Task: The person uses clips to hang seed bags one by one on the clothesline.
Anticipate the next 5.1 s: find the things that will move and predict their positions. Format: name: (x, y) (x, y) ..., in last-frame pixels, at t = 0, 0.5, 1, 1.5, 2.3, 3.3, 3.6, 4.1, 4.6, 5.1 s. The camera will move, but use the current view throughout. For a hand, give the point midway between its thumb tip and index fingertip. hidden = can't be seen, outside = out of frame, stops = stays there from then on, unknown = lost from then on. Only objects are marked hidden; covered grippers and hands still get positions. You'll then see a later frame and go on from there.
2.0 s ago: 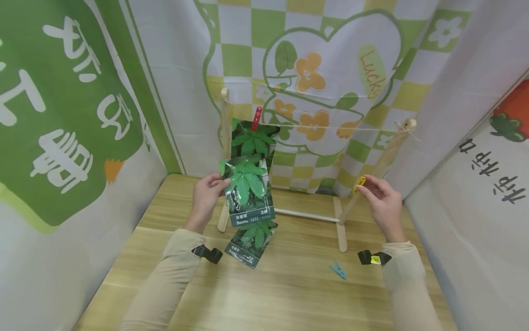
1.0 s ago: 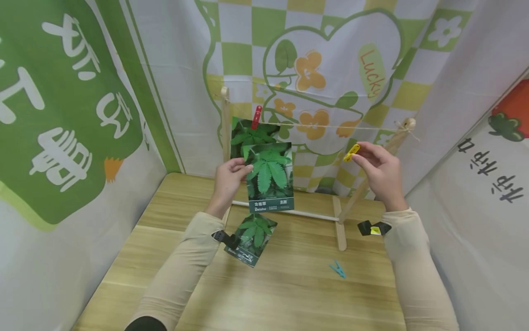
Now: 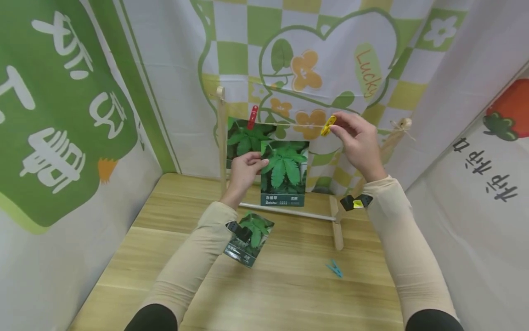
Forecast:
green seed bag: (284, 174) (293, 170) (300, 167) (299, 164) stops
yellow clip: (328, 125) (314, 115) (307, 127) stops
left hand: (259, 157) (268, 153) (274, 150) (273, 150) (269, 149) (260, 160) (259, 167) (255, 176) (252, 184) (249, 193)
right hand: (321, 123) (309, 109) (301, 118) (299, 123) (307, 133) (315, 159) (316, 168) (318, 179) (320, 191) (323, 203)

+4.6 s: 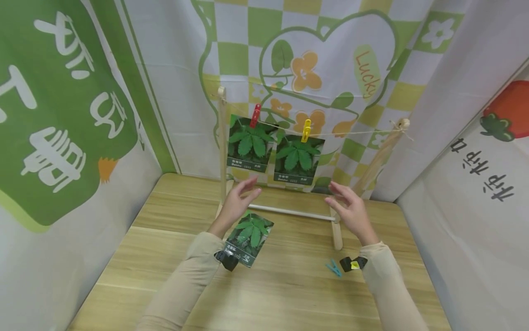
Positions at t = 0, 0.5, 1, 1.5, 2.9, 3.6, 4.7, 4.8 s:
left hand: (252, 184) (249, 192) (248, 197) (247, 202) (245, 221) (244, 231) (239, 232) (237, 232)
right hand: (320, 190) (322, 203) (324, 213) (325, 223) (319, 251) (318, 257) (320, 260) (321, 260)

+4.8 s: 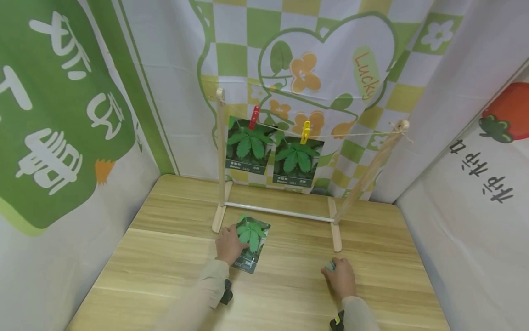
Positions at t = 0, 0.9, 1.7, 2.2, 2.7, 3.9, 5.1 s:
green seed bag: (250, 245) (250, 250) (254, 241) (255, 237) (256, 229) (264, 215) (284, 201)
blue clip: (331, 266) (333, 263) (338, 250) (345, 242) (350, 234) (358, 213) (365, 185)
left hand: (236, 233) (235, 235) (236, 229) (238, 224) (239, 218) (243, 206) (262, 193)
right hand: (320, 262) (320, 260) (326, 247) (334, 238) (338, 228) (347, 209) (355, 182)

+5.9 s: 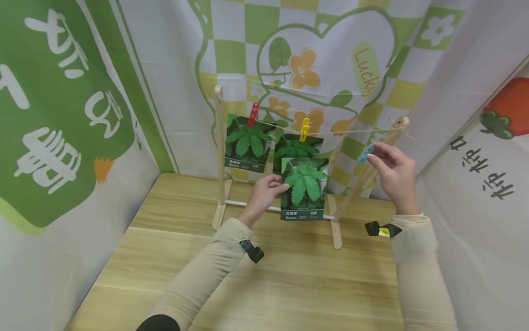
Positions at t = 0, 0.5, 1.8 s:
green seed bag: (303, 189) (314, 186) (353, 169)
blue clip: (366, 153) (372, 135) (364, 131)
left hand: (279, 182) (289, 180) (327, 165)
right hand: (360, 152) (366, 132) (357, 122)

